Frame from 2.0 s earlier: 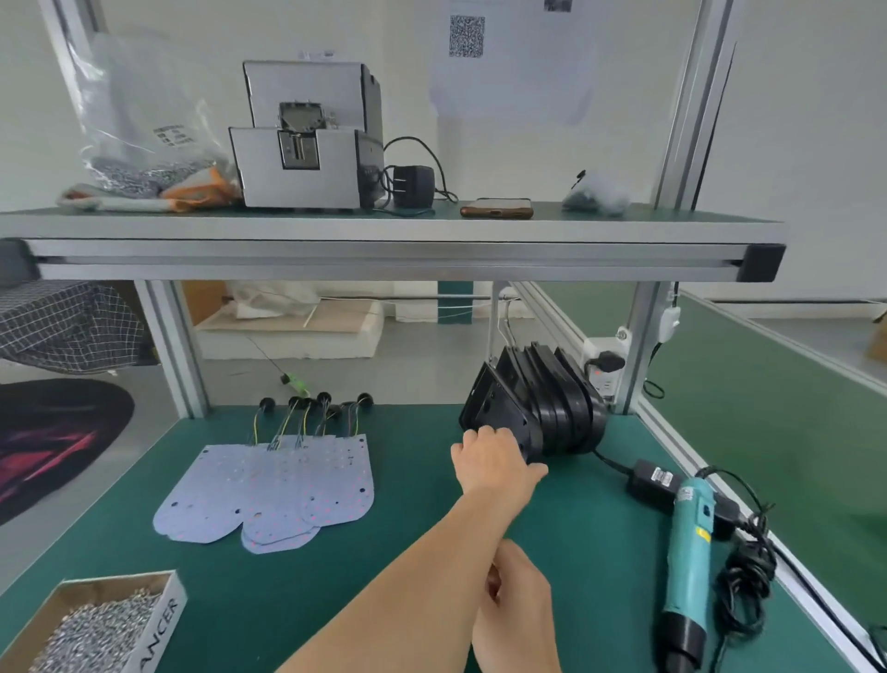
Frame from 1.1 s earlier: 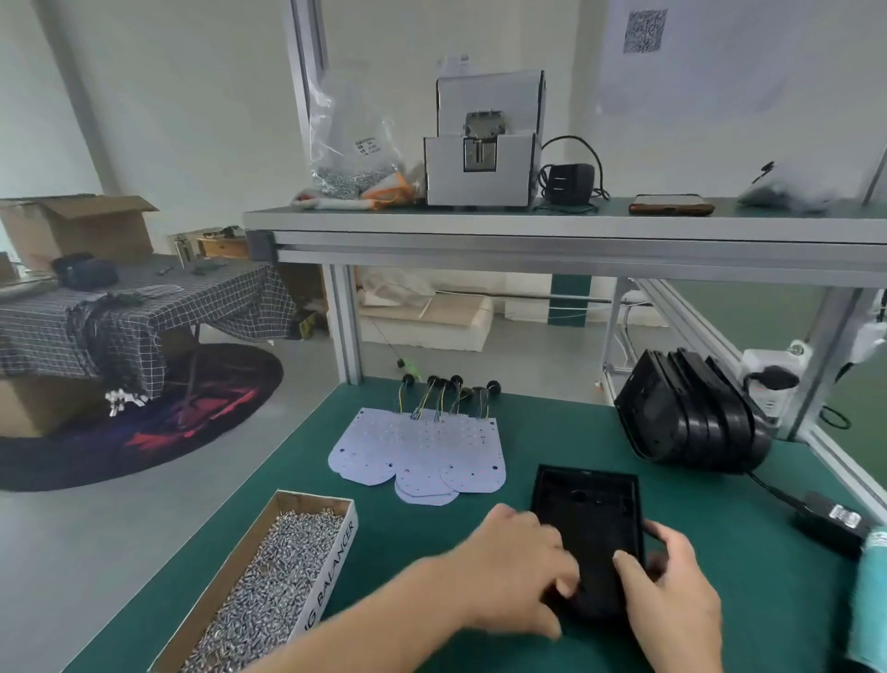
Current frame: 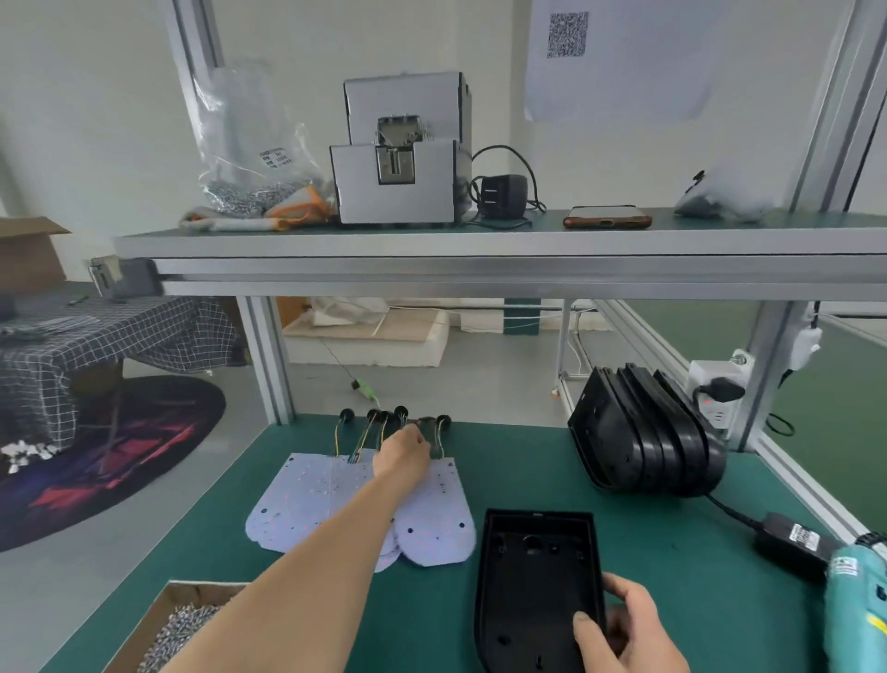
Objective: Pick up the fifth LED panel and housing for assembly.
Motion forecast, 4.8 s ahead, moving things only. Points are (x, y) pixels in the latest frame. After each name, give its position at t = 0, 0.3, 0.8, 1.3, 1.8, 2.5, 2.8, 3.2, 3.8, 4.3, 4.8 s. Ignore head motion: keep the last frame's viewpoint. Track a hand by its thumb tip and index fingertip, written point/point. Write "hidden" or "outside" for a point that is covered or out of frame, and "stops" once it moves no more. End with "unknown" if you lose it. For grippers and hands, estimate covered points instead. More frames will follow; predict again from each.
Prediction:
black plastic lamp housing: (538, 590) (547, 569) (558, 606) outside outside outside outside outside outside outside outside
white LED panel with cable: (435, 513) (458, 502) (478, 431) (477, 648) hidden outside outside outside outside outside outside
left hand: (414, 443)/(420, 451) (458, 441)/(437, 455) (477, 377)/(480, 373) (456, 441)/(477, 456) unknown
right hand: (564, 607)/(586, 571) (579, 627)/(581, 583) (564, 619)/(576, 581) (581, 626)/(588, 592) outside/(630, 665) (628, 560)/(617, 556) (600, 553)/(590, 549) (565, 565)/(550, 566) (556, 584)/(531, 572) (567, 555)/(537, 529) (623, 555)/(590, 535)

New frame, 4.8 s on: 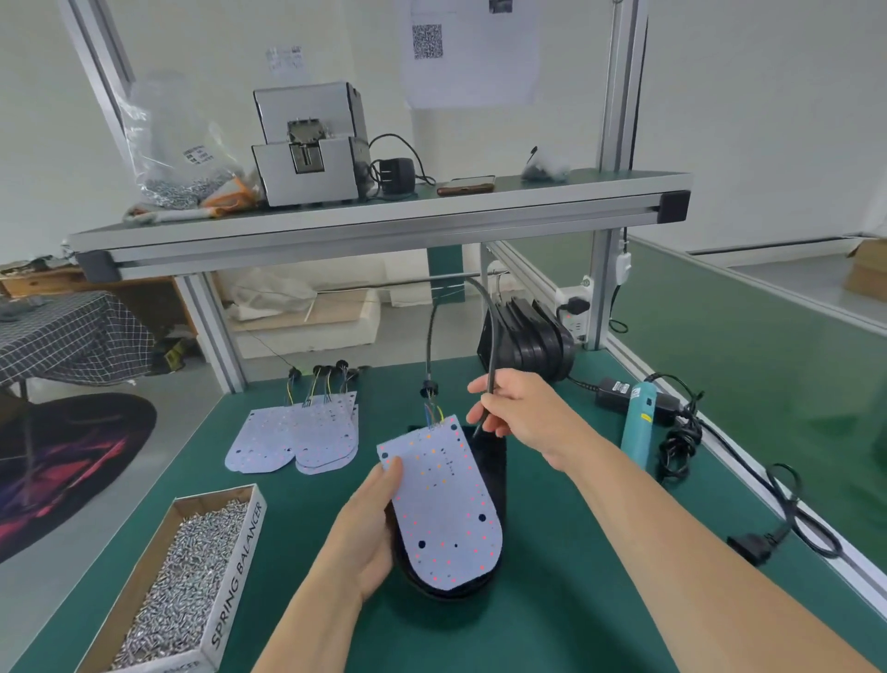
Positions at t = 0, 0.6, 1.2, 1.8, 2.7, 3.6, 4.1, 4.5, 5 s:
black plastic lamp housing: (491, 486) (469, 454) (406, 453) (416, 469) (456, 509) (466, 529) (474, 535) (476, 535) (478, 526)
white LED panel with cable: (442, 502) (419, 477) (362, 481) (373, 487) (413, 513) (409, 535) (411, 542) (414, 540) (418, 531)
left hand: (401, 457)/(422, 454) (374, 433)/(407, 425) (309, 431)/(338, 411) (334, 439)/(358, 429) (397, 451)/(418, 447) (401, 468)/(420, 467) (404, 475)/(420, 479) (409, 474)/(426, 475) (409, 473)/(430, 464)
right hand: (493, 396)/(474, 390) (433, 451)/(419, 447) (499, 382)/(490, 384) (430, 404)/(413, 393) (440, 407)/(456, 399) (454, 429)/(474, 419) (453, 443)/(449, 445) (464, 438)/(465, 441) (457, 438)/(463, 443)

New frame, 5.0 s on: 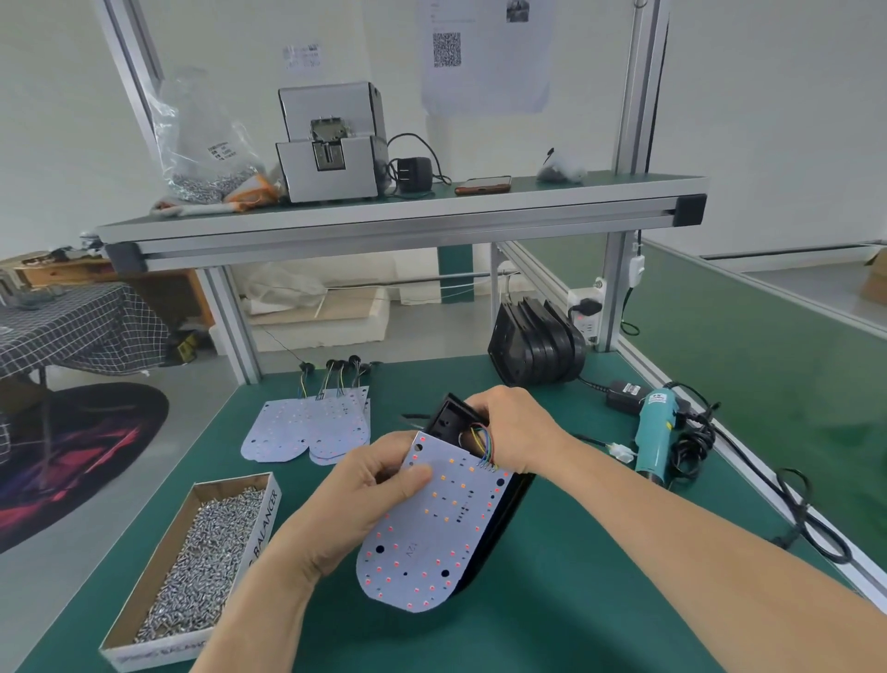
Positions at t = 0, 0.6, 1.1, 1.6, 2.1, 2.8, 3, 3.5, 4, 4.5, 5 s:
black plastic lamp housing: (496, 513) (472, 505) (461, 521) (422, 539) (433, 544) (426, 514) (427, 516) (435, 519) (387, 522) (400, 572) (401, 586)
white LED panel with cable: (431, 522) (418, 492) (413, 500) (422, 535) (432, 541) (426, 512) (427, 513) hidden hidden hidden hidden
left hand: (425, 464)/(445, 457) (394, 438)/(409, 437) (384, 434)/(357, 386) (394, 462)/(403, 440) (419, 472)/(415, 442) (411, 475)/(393, 468) (411, 480)/(406, 451) (386, 507)/(415, 490) (314, 554)/(354, 509) (377, 555)/(380, 481) (369, 551)/(382, 545)
right hand: (470, 433)/(476, 439) (458, 453)/(462, 450) (453, 446)/(450, 428) (443, 489)/(409, 472) (443, 501)/(457, 497) (458, 465)/(446, 446) (458, 473)/(451, 463) (480, 481)/(433, 434) (443, 464)/(438, 465) (388, 520)/(396, 530) (361, 521)/(382, 528)

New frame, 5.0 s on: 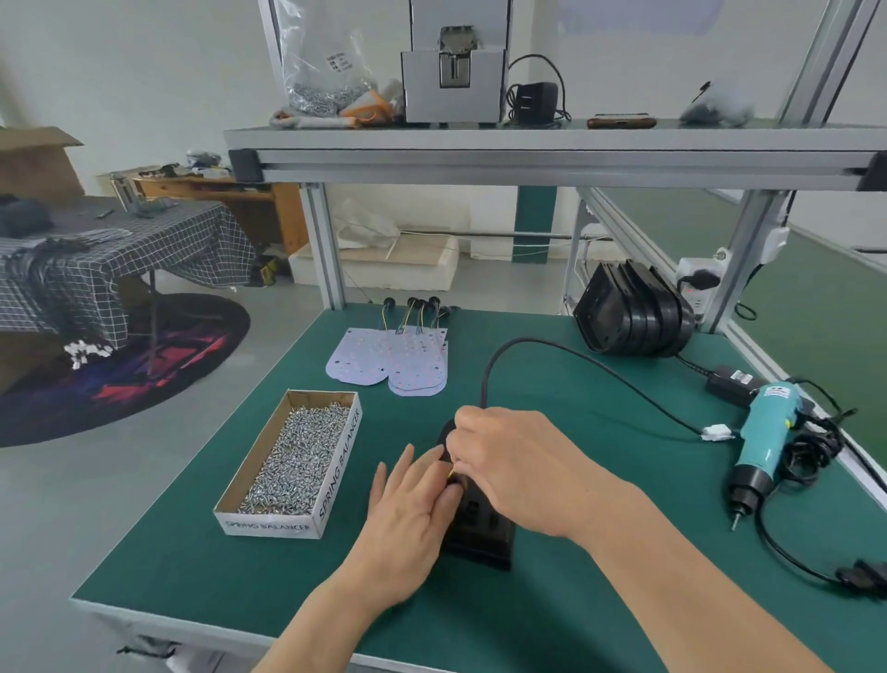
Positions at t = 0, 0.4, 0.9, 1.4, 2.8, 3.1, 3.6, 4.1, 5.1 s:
black plastic lamp housing: (480, 520) (486, 521) (485, 500) (471, 486) (526, 355) (528, 361) (533, 443) (513, 416) (528, 472)
white LED panel with cable: hidden hidden hidden hidden (509, 471) (532, 466) (546, 471) (514, 426) (527, 473)
left hand: (448, 481)/(460, 479) (471, 477)/(472, 457) (465, 483)/(473, 480) (442, 543)/(453, 461) (478, 370)/(492, 398) (486, 399)/(513, 412) (545, 496)/(523, 420) (506, 433)/(489, 394) (508, 465)/(508, 450)
right hand: (452, 452)/(471, 463) (455, 438)/(471, 455) (468, 429)/(476, 444) (463, 475)/(469, 473) (533, 384)/(548, 392) (558, 361)/(555, 373) (582, 372)/(583, 386) (536, 522)/(552, 407) (538, 460)/(584, 399)

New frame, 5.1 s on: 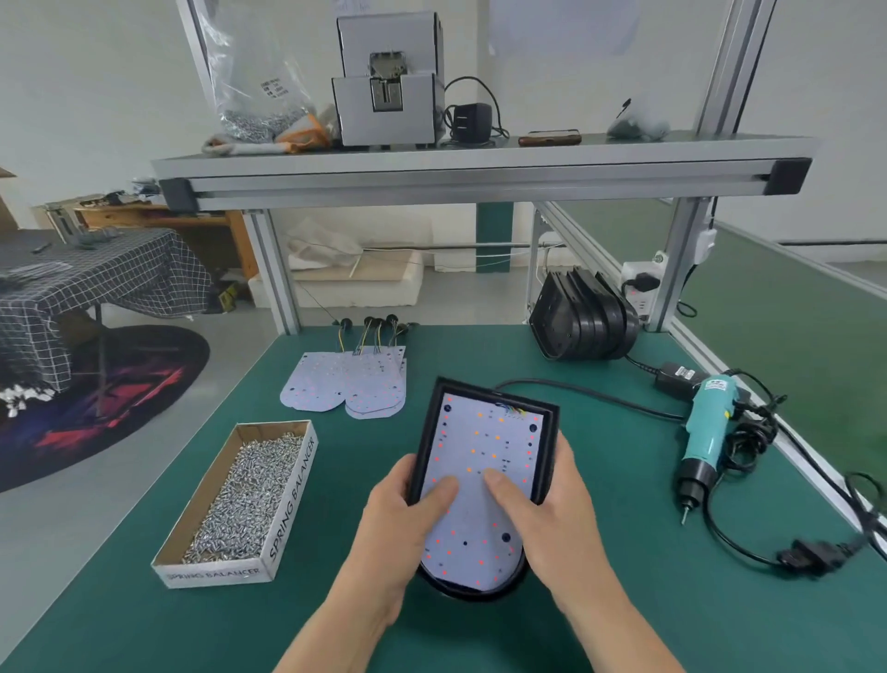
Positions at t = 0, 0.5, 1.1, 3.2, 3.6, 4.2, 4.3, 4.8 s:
black plastic lamp housing: (480, 488) (473, 508) (454, 511) hidden hidden (446, 512) (460, 502) (507, 520)
white LED panel with cable: (478, 490) (471, 509) (458, 511) hidden hidden (451, 511) (457, 499) hidden
left hand: (459, 484)/(458, 469) (451, 445)/(456, 441) (428, 447)/(428, 427) unknown
right hand: (489, 475)/(528, 410) (508, 457)/(498, 445) (512, 438)/(485, 402) (450, 429)/(449, 402) (464, 446)/(462, 428) (497, 414)/(479, 386) (542, 371)/(520, 369) (513, 535)/(475, 464)

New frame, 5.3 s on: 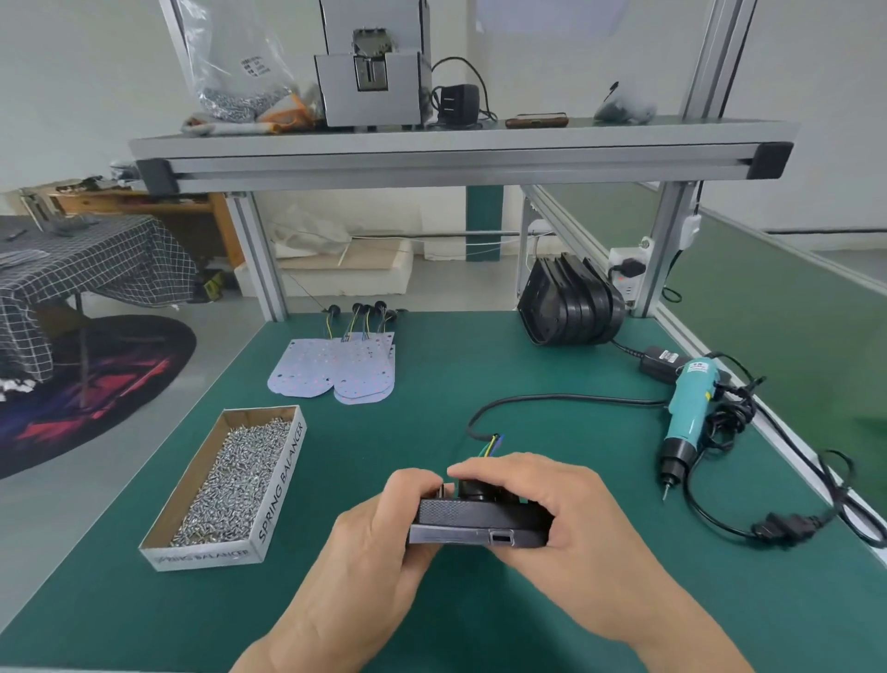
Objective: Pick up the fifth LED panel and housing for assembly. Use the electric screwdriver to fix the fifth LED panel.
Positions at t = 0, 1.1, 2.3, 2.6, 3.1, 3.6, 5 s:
black plastic lamp housing: (480, 519) (467, 520) (481, 487) stops
left hand: (437, 534)/(447, 499) (435, 521)/(456, 480) (474, 447)/(466, 427) (474, 440)/(468, 437) (255, 458)/(257, 440) (257, 451)/(262, 459) (494, 427)/(503, 430)
right hand: (488, 530)/(449, 473) (479, 523)/(454, 471) (502, 494)/(501, 436) (481, 510)/(463, 489) (480, 510)/(463, 494) (483, 512)/(466, 495) (664, 409)/(698, 395)

